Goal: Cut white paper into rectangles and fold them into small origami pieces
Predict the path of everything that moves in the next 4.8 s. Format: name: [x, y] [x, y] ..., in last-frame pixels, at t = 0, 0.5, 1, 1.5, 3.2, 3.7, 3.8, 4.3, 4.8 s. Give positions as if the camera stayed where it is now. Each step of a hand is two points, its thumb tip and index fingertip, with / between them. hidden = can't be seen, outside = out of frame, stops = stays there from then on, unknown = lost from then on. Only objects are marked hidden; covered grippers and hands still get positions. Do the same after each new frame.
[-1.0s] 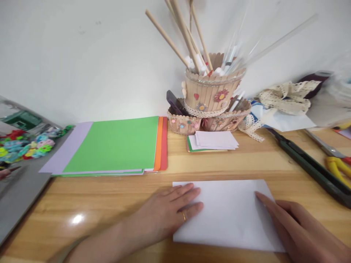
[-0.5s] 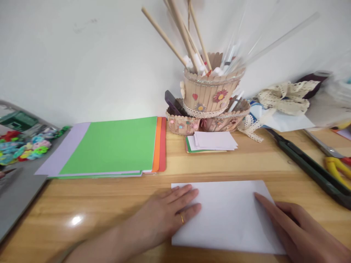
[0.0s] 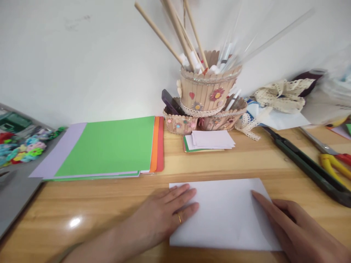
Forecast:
folded white paper sheet: [222, 213] [219, 216] [219, 217] [222, 219] [223, 218] [223, 217] [223, 216] [224, 219] [229, 218]
left hand: [179, 213]/[196, 206] [181, 217]/[196, 207] [184, 237]/[198, 208] [182, 242]/[197, 207] unknown
right hand: [269, 218]/[252, 196] [272, 219]/[252, 196] [281, 220]/[255, 198] [287, 222]/[261, 201] [284, 225]/[266, 203] [285, 228]/[266, 210] [283, 227]/[265, 210] [284, 225]/[266, 207] outside/[185, 219]

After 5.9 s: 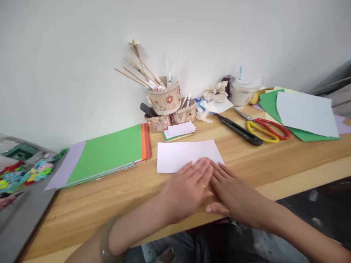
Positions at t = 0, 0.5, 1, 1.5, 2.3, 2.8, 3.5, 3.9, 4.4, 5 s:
folded white paper sheet: [189, 156] [190, 156] [192, 157] [191, 156] [212, 183] [221, 173] [210, 158] stops
left hand: [209, 192]/[211, 167] [182, 188]/[178, 163] [170, 192]/[167, 166] [169, 193]/[168, 167] [209, 207]/[211, 197] [200, 195]/[202, 188] [198, 188]/[206, 174] [200, 183]/[205, 173] [200, 184]/[206, 173] [197, 179]/[202, 173]
right hand: [204, 208]/[199, 168] [204, 207]/[200, 165] [219, 204]/[215, 163] [221, 196]/[212, 169] [266, 211]/[242, 197] [244, 190]/[239, 192] [213, 145]/[216, 150] [210, 145]/[210, 145] [204, 161]/[194, 155] [203, 167]/[192, 155]

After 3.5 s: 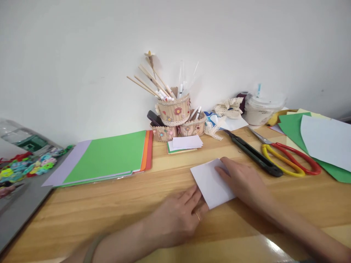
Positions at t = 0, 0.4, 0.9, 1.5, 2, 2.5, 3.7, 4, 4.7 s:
left hand: [197, 217]/[208, 201] [201, 214]/[208, 201] [201, 214]/[209, 201] [197, 208]/[204, 199] [197, 208]/[205, 200] [197, 209]/[205, 200] [191, 182]/[197, 175] [184, 188]/[196, 180] [182, 190]/[199, 185]
right hand: [221, 167]/[223, 173] [217, 166]/[217, 166] [208, 185]/[197, 175] [206, 192]/[195, 175] [206, 192]/[193, 175] [206, 191]/[193, 174] [203, 195]/[193, 175] [203, 195]/[195, 169] [223, 239]/[202, 187]

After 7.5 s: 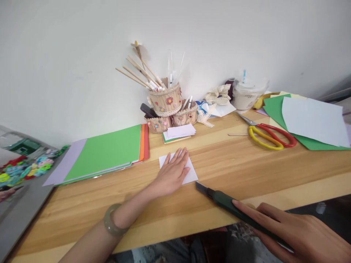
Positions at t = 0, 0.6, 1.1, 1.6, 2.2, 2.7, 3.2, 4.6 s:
dark green utility knife: [241, 213] [241, 212] [234, 207] [233, 203] [232, 198] [225, 187] [219, 178] [209, 164]
right hand: [261, 227]/[235, 199] [259, 226]/[233, 201] [251, 223]/[227, 196] unknown

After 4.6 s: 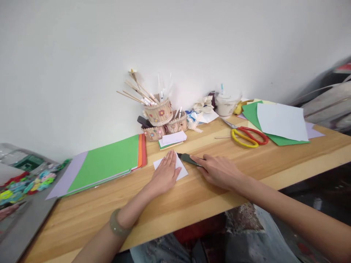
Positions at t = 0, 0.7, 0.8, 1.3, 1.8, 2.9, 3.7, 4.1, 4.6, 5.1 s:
dark green utility knife: [197, 164] [201, 152] [211, 149] [225, 160] [222, 184] [217, 187] [216, 185] [213, 181] [205, 168] [202, 166]
left hand: [180, 167]/[176, 154] [180, 167]/[176, 153] [180, 167]/[176, 153] [169, 166]/[175, 153] [181, 171]/[175, 159] unknown
right hand: [201, 166]/[192, 156] [210, 157]/[199, 148] [217, 155]/[207, 145] [235, 169]/[227, 156] [235, 189]/[217, 175] [232, 193]/[212, 179] [233, 191]/[213, 178] [225, 187]/[208, 174] [214, 174]/[200, 163] [210, 171]/[197, 160]

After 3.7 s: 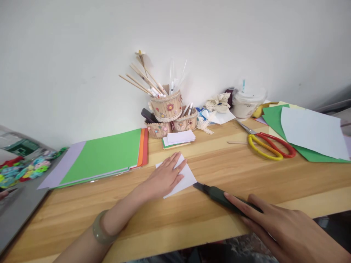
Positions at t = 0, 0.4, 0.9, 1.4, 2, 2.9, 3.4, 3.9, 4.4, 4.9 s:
dark green utility knife: [230, 202] [226, 196] [215, 178] [212, 174] [211, 175] [208, 174] [207, 173] [211, 167] [239, 179] [239, 210]
right hand: [253, 214]/[227, 194] [241, 206]/[220, 187] [226, 186]/[209, 171] [221, 181]/[206, 166] [220, 184]/[208, 168] [215, 181]/[204, 164] [216, 182]/[203, 165] [227, 178]/[213, 161] [250, 190]/[236, 171] [261, 226]/[237, 200]

